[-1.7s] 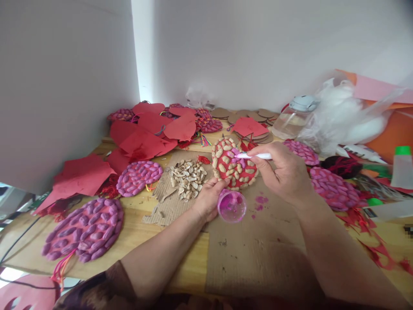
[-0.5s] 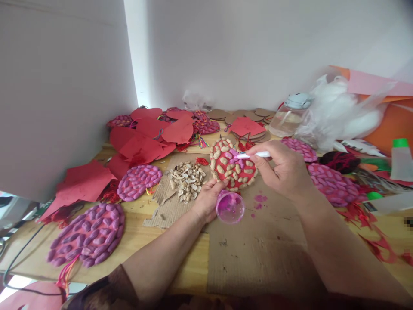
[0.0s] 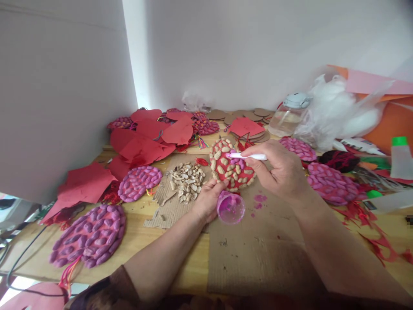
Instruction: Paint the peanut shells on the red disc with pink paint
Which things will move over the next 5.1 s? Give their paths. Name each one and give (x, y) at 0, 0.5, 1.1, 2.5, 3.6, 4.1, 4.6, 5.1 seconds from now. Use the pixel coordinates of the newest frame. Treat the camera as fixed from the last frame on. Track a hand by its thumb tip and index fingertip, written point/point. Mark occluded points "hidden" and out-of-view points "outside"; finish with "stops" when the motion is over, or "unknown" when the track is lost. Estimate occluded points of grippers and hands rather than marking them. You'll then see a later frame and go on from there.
red disc covered with peanut shells: (232, 165) (231, 165) (230, 165) (229, 165) (228, 165) (215, 158) stops
small clear cup of pink paint: (230, 208) (230, 207) (231, 207) (230, 206) (231, 205) (223, 192) (218, 191) (223, 194)
white-handled paint brush: (248, 156) (245, 158) (241, 159) (242, 162) (242, 162) (237, 190) (224, 193) (234, 188)
left hand: (234, 179)/(228, 180) (233, 178)/(228, 180) (233, 178)/(227, 181) (232, 178)/(226, 181) (231, 177)/(224, 183) (217, 167)/(208, 178) (212, 165)/(207, 176) (215, 167)/(208, 179)
right hand: (249, 157)/(243, 157) (247, 159)/(240, 159) (245, 161)/(237, 161) (241, 164)/(236, 164) (242, 163)/(236, 162) (236, 190)/(234, 193) (224, 194)/(218, 197) (232, 187)/(231, 191)

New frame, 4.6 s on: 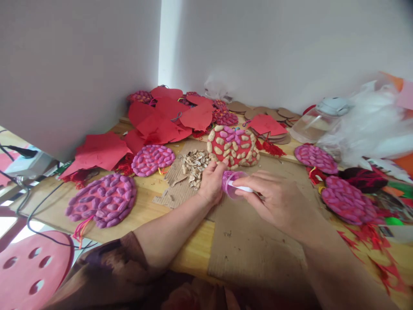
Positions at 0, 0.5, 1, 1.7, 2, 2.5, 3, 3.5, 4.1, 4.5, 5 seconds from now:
red disc covered with peanut shells: (233, 146) (235, 149) (236, 150) (246, 158) (246, 159) (245, 159) (246, 158) (251, 160) (255, 165) stops
small clear cup of pink paint: (232, 183) (237, 188) (237, 189) (243, 200) (243, 201) (243, 200) (242, 201) (242, 203) (238, 206) stops
white-handled paint brush: (241, 187) (256, 184) (258, 183) (269, 154) (265, 154) (266, 155) (269, 154) (285, 151) (289, 150) (292, 150) (287, 152)
left hand: (231, 156)/(222, 167) (235, 160)/(223, 170) (238, 160)/(227, 168) (247, 170)/(239, 174) (246, 172)/(241, 173) (247, 169)/(240, 172) (248, 170)/(241, 172) (249, 172)/(240, 174) (251, 177)/(236, 181) (253, 178)/(236, 181) (254, 179)/(236, 180)
right hand: (242, 188)/(234, 189) (255, 182)/(252, 186) (255, 180)/(251, 182) (267, 155)/(266, 150) (266, 156)/(263, 149) (266, 156)/(263, 151) (269, 155)/(267, 151) (282, 153)/(280, 147) (290, 151)/(286, 148) stops

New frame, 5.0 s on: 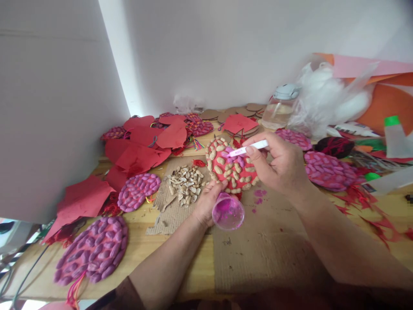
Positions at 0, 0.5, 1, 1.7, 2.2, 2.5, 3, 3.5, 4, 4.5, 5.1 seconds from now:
red disc covered with peanut shells: (232, 166) (233, 167) (233, 167) (231, 166) (231, 167) (230, 165) (229, 165) (229, 164) (228, 163) (213, 158) (211, 158)
small clear cup of pink paint: (228, 212) (227, 211) (227, 211) (230, 212) (232, 210) (233, 210) (233, 208) (232, 207) (230, 204) (221, 193) (217, 192)
white-handled paint brush: (248, 149) (252, 147) (250, 148) (247, 148) (245, 151) (249, 151) (249, 154) (248, 153) (250, 151) (227, 192) (222, 198)
left hand: (232, 181)/(222, 185) (231, 180)/(218, 187) (231, 180)/(218, 187) (232, 180)/(221, 188) (232, 180)/(227, 185) (234, 180)/(228, 184) (232, 180)/(229, 179) (231, 179)/(227, 180) (227, 177)/(223, 178) (213, 170)/(207, 178) (211, 170)/(208, 173)
right hand: (249, 149)/(247, 147) (250, 149)/(249, 146) (250, 150)/(248, 148) (250, 150)/(246, 148) (247, 152)/(244, 149) (249, 154)/(245, 150) (250, 155)/(245, 154) (249, 153)/(244, 152) (251, 152)/(248, 152) (229, 189)/(224, 193) (221, 198)/(215, 199)

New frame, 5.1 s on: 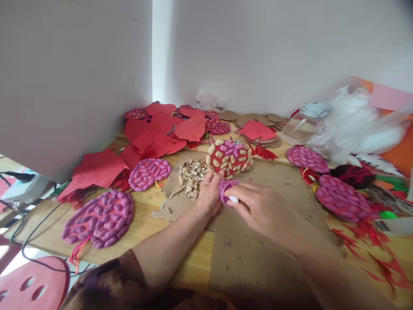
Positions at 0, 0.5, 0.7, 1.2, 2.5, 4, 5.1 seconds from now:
red disc covered with peanut shells: (229, 158) (230, 159) (235, 161) (242, 164) (242, 165) (236, 161) (240, 165)
small clear cup of pink paint: (228, 192) (234, 196) (236, 200) (240, 207) (239, 208) (235, 200) (234, 205)
white-handled paint brush: (233, 199) (250, 191) (274, 175) (271, 157) (267, 160) (255, 203) (297, 184)
left hand: (228, 170)/(222, 173) (230, 170)/(223, 175) (232, 172)/(227, 174) (240, 178)/(235, 176) (241, 178)/(235, 178) (235, 173)/(223, 179) (238, 178)/(225, 182)
right hand: (233, 199)/(226, 199) (250, 190)/(243, 191) (271, 175)/(267, 172) (272, 160)/(268, 153) (268, 163)/(263, 157) (256, 209)/(250, 201) (300, 188)/(297, 181)

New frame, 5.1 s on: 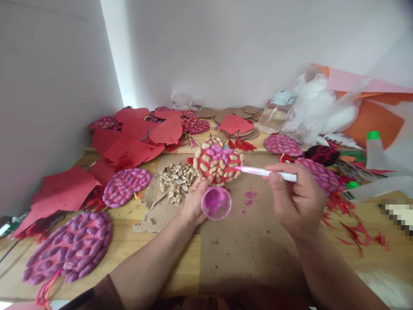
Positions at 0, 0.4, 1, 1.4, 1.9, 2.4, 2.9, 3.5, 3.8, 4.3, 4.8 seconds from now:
small clear cup of pink paint: (216, 203) (220, 209) (221, 210) (221, 210) (220, 209) (221, 209) (222, 210) (219, 208) (217, 206) (216, 206) (219, 208)
white-handled paint brush: (268, 173) (268, 169) (259, 172) (255, 176) (252, 176) (251, 177) (254, 174) (260, 173) (262, 171) stops
left hand: (217, 175)/(206, 181) (223, 178)/(214, 180) (222, 179)/(218, 178) (223, 178)/(217, 178) (222, 178)/(217, 178) (223, 179)/(217, 179) (225, 180)/(220, 180) (222, 179)/(216, 181) (221, 178)/(211, 185) (219, 178)/(210, 181) (222, 179)/(215, 180)
right hand: (270, 176)/(267, 170) (268, 173)/(267, 167) (260, 176)/(256, 173) (254, 178)/(250, 177) (251, 180)/(248, 177) (251, 179)/(248, 178) (255, 177)/(251, 176) (261, 176)/(257, 174) (264, 173)/(260, 171) (267, 171)/(264, 168) (267, 172)/(263, 168)

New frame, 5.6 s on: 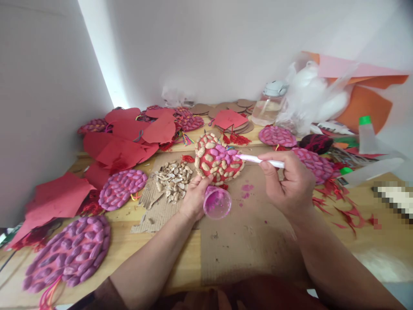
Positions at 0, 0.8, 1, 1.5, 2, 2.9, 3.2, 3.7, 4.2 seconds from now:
red disc covered with peanut shells: (219, 159) (215, 159) (215, 159) (217, 159) (215, 158) (205, 153) (206, 153) (207, 155) hidden
small clear cup of pink paint: (217, 203) (212, 201) (212, 201) (215, 202) (213, 201) (211, 189) (212, 191) (212, 193) hidden
white-handled paint brush: (261, 161) (263, 159) (259, 159) (262, 159) (263, 159) (229, 198) (218, 197) (218, 200) (243, 191)
left hand: (217, 174)/(210, 175) (213, 173)/(204, 176) (213, 173)/(204, 178) (215, 174)/(205, 179) (213, 173)/(204, 178) (204, 165)/(196, 173) (206, 165)/(200, 168) (207, 167)/(202, 170) unknown
right hand: (262, 163)/(260, 160) (265, 161)/(262, 157) (264, 162)/(260, 158) (266, 160)/(262, 159) (267, 161)/(263, 158) (230, 197)/(228, 197) (218, 197)/(216, 198) (219, 199)/(215, 200) (247, 193)/(242, 190)

